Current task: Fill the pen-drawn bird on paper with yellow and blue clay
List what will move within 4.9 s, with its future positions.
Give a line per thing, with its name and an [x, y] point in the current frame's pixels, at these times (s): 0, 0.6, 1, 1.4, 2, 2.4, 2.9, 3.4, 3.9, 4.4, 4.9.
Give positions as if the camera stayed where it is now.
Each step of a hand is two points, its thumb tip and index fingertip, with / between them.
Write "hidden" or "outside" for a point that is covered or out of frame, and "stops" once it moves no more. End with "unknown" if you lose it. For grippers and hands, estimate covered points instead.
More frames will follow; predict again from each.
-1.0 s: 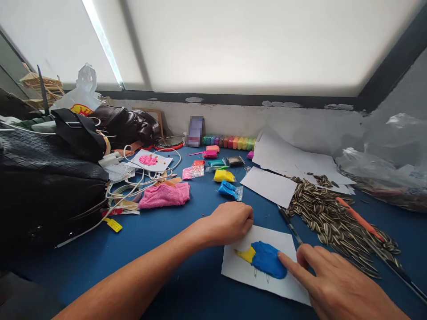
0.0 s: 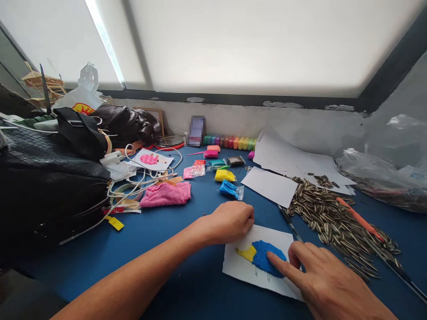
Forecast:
small piece of blue clay: hidden hidden hidden hidden hidden hidden [252, 211] [275, 235] [277, 240] [278, 241] [259, 250]
left hand: [250, 221]/[248, 225] [249, 224]/[250, 227] [248, 224]/[249, 227] [248, 224]/[249, 227] [247, 224]/[249, 227] [247, 225]/[249, 227] [251, 218]/[261, 217] [284, 244]/[301, 235] [291, 247]/[274, 250] [258, 225]/[261, 227] [245, 218]/[249, 224]
right hand: [296, 274]/[267, 254] [289, 252]/[258, 242] [292, 255]/[258, 242] [296, 263]/[261, 247] [304, 266]/[269, 247] [292, 262]/[258, 249] [283, 248]/[266, 237] [280, 246]/[270, 242] [282, 247]/[273, 246] [278, 246]/[276, 252] [271, 253]/[259, 251]

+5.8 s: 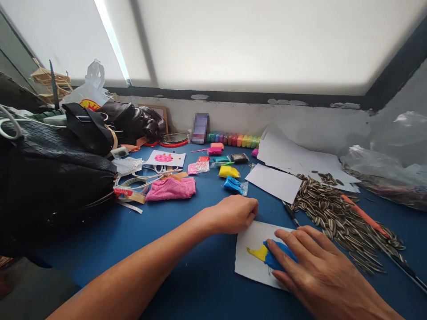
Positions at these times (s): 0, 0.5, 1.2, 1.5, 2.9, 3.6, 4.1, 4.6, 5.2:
left hand: [252, 215]/[254, 218] [249, 218]/[254, 218] [249, 219]/[253, 219] [250, 219]/[253, 219] [249, 220]/[254, 220] [250, 219]/[253, 219] [253, 214]/[256, 217] [306, 242]/[292, 240] [315, 254]/[285, 250]
right hand: [279, 262]/[268, 245] [281, 266]/[268, 245] [277, 260]/[264, 244] [281, 267]/[267, 247] [278, 259]/[269, 243] [279, 263]/[269, 245] [282, 254]/[268, 240] [288, 249]/[284, 239] [291, 253]/[285, 237]

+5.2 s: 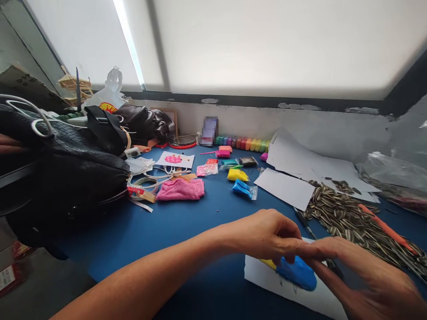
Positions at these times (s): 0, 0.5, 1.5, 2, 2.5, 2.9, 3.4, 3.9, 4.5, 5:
left hand: [335, 266]/[300, 259] [333, 267]/[303, 263] [292, 249]/[293, 252] [270, 210]/[279, 218] [276, 210]/[274, 215] [272, 225]/[271, 225] [265, 232]/[268, 230] stops
right hand: [307, 263]/[299, 245] [309, 269]/[301, 248] [309, 264]/[311, 273] unknown

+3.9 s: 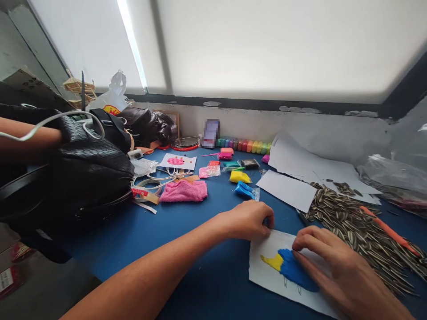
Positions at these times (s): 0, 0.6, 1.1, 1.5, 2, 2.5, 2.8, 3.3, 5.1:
left hand: [268, 233]/[271, 231] [267, 233]/[271, 231] [268, 234]/[271, 231] [268, 233]/[271, 231] [268, 233]/[271, 231] [267, 233]/[270, 231] [267, 233]/[271, 231] [267, 233]/[271, 229] [337, 274]/[307, 259]
right hand: [297, 250]/[295, 252] [292, 250]/[289, 254] [301, 256]/[284, 248] [308, 261]/[282, 250] [308, 260]/[283, 249] [310, 264]/[283, 252] [311, 264]/[279, 249] [314, 266]/[284, 249] unknown

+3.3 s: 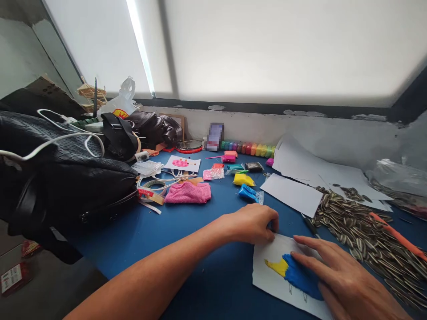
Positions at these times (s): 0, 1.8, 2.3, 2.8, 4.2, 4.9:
left hand: [271, 237]/[275, 234] [343, 280]/[313, 265] [340, 272]/[308, 261] [292, 229]/[299, 234] [276, 241]/[280, 245] [277, 241]/[280, 244]

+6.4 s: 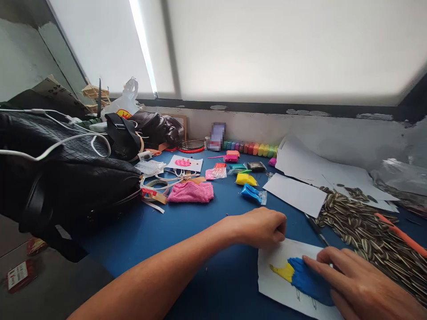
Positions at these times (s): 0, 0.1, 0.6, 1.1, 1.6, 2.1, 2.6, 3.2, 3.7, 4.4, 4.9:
left hand: [279, 237]/[281, 239] [281, 239]/[281, 240] [297, 228]/[291, 237] [291, 201]/[295, 202] [335, 238]/[304, 234] [339, 250]/[315, 238] [343, 259]/[315, 251] [314, 237]/[303, 238] [292, 233]/[290, 235] [279, 234]/[280, 239] [279, 235]/[280, 239]

